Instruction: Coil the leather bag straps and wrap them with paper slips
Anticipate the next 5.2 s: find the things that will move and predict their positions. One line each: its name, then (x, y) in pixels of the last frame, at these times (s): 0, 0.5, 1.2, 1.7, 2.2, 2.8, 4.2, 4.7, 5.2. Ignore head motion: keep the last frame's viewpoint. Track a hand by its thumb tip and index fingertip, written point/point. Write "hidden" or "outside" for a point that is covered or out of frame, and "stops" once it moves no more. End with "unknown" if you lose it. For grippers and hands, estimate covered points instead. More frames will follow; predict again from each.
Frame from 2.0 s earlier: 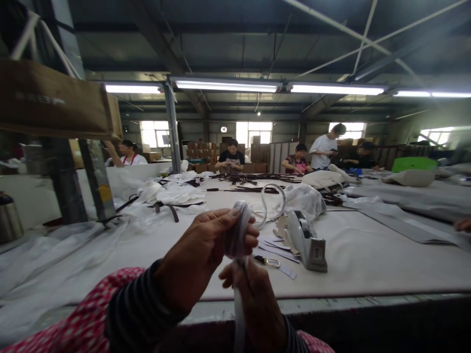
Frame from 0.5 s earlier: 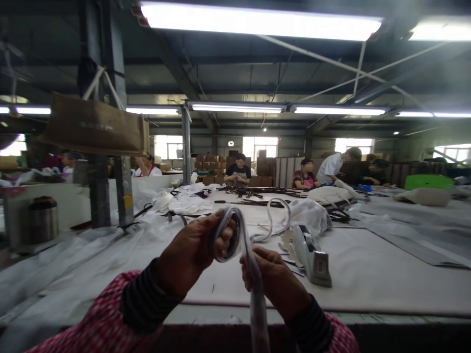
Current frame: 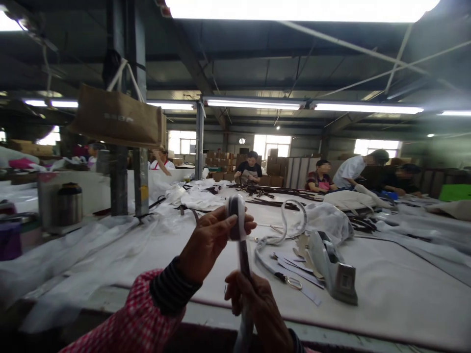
leather strap in translucent sleeve: (236, 220) (231, 267) (237, 295) (241, 274) (226, 281) (207, 266) (221, 259) (223, 263) (235, 239)
left hand: (239, 215)/(246, 210) (239, 288)/(236, 282) (232, 297)/(223, 308) (236, 250)/(239, 274) (218, 253)/(226, 283) (213, 277)/(213, 272) (216, 274)/(221, 270) (224, 272)/(222, 271) (239, 241)/(234, 248)
right hand: (237, 272)/(227, 285) (241, 284)/(230, 304) (255, 297)/(258, 310) (248, 282)/(241, 268) (238, 298)/(240, 270) (218, 274)/(216, 272) (220, 276)/(221, 270) (290, 263)/(289, 265) (289, 282)/(289, 285)

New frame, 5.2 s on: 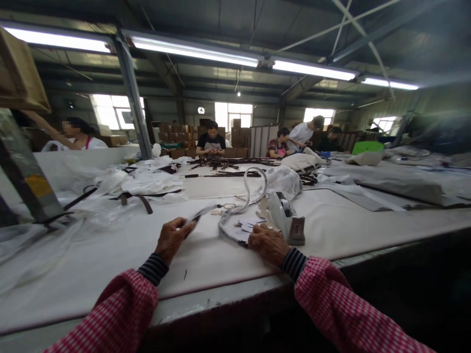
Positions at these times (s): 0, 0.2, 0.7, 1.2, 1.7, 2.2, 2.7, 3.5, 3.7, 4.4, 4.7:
leather strap in translucent sleeve: (191, 221) (192, 219) (192, 220) (199, 228) (198, 227) (196, 226) (197, 225) (197, 226) (194, 226) (177, 244) (179, 253)
paper slip: hidden hidden hidden (248, 228) (215, 224) (243, 229) (228, 221) (204, 224) (203, 230) (181, 249) (184, 260)
left hand: (195, 221)/(192, 229) (198, 220)/(195, 225) (195, 219)/(192, 226) (195, 219)/(200, 221) (195, 218)/(201, 220) (194, 217)/(195, 221) (194, 217)/(198, 218) (196, 219)/(198, 223) (195, 220)/(194, 225) (179, 251)/(174, 254) (184, 267)/(180, 269)
right hand: (251, 245)/(251, 248) (250, 242)/(247, 246) (251, 240)/(252, 244) (254, 234)/(254, 240) (223, 229)/(229, 234) (239, 232)/(242, 236) (230, 220)/(236, 225) (203, 225)/(209, 231) (202, 224)/(203, 227) (187, 256)/(182, 264) (184, 264)/(183, 268)

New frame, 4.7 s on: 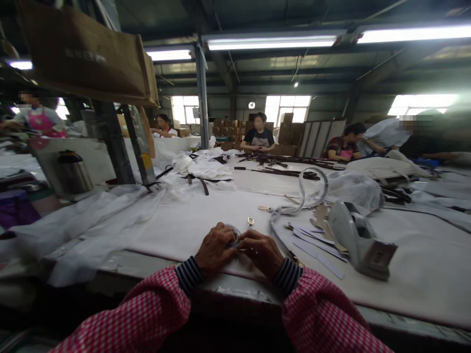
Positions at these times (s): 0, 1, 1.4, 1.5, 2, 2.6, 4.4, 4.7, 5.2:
leather strap in translucent sleeve: (234, 236) (227, 246) (228, 244) (228, 239) (232, 247) (232, 235) hidden (286, 224) (292, 232)
paper slip: (238, 244) (233, 236) (232, 237) (232, 242) (234, 253) (231, 249) hidden (290, 230) (295, 240)
left hand: (238, 250)/(235, 251) (230, 232)/(233, 230) (233, 234)/(230, 231) (233, 242)/(232, 237) (237, 251)/(242, 250) (237, 250)/(237, 254) unknown
right hand: (239, 248)/(236, 252) (235, 240)/(233, 233) (233, 240)/(235, 240) (233, 241)/(235, 241) (237, 244)/(235, 248) (238, 254)/(234, 252) (379, 233)/(369, 220) (387, 234)/(386, 244) (381, 235)/(386, 241)

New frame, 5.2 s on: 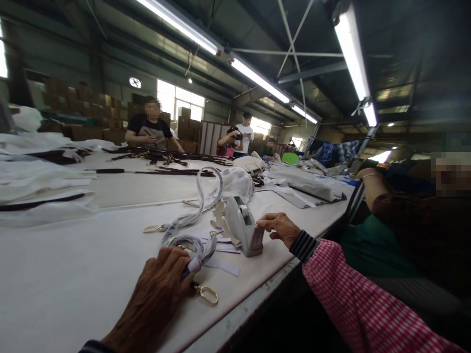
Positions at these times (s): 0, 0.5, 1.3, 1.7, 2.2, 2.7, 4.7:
leather strap in translucent sleeve: (190, 255) (186, 252) (203, 279) (223, 302) (245, 300) (266, 297) hidden
paper slip: (194, 265) (187, 258) (205, 279) (234, 302) (251, 304) (268, 298) hidden
piece of clear tape: (257, 223) (264, 235) (260, 267) (251, 308) (255, 302) hidden hidden
left hand: (191, 269)/(193, 266) (186, 263)/(186, 257) (211, 285)/(204, 297) (240, 311)/(236, 312) (261, 319)/(255, 315) (288, 314)/(268, 333) (94, 294)/(94, 301)
right hand: (258, 222)/(260, 226) (265, 233)/(269, 237) (265, 272)/(265, 280) (257, 310)/(260, 326) (261, 301)/(273, 318) (280, 299)/(267, 313) unknown

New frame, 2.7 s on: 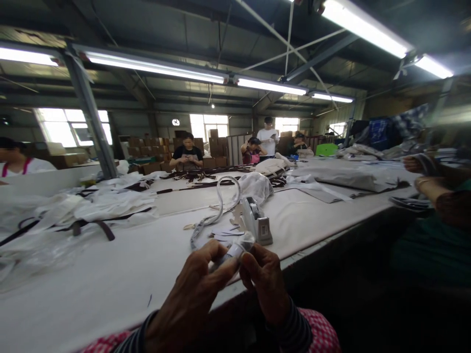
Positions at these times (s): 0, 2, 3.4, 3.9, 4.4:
leather strap in translucent sleeve: hidden (125, 250) (270, 241) outside (296, 281)
left hand: (238, 256)/(232, 270) (156, 257)/(156, 262) (244, 188)/(236, 196) outside (301, 326)/(295, 316)

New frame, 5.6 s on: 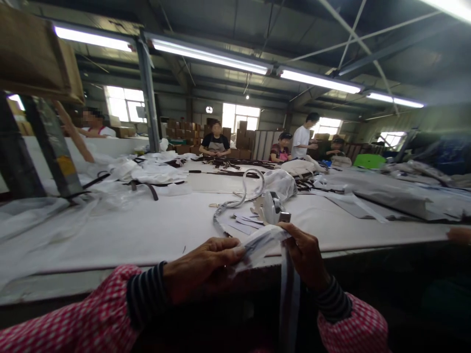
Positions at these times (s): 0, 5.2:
leather strap in translucent sleeve: (259, 245) (252, 264)
left hand: (249, 251)/(241, 264) (256, 275)/(248, 278)
right hand: (287, 235)/(275, 228) (276, 300)/(265, 318)

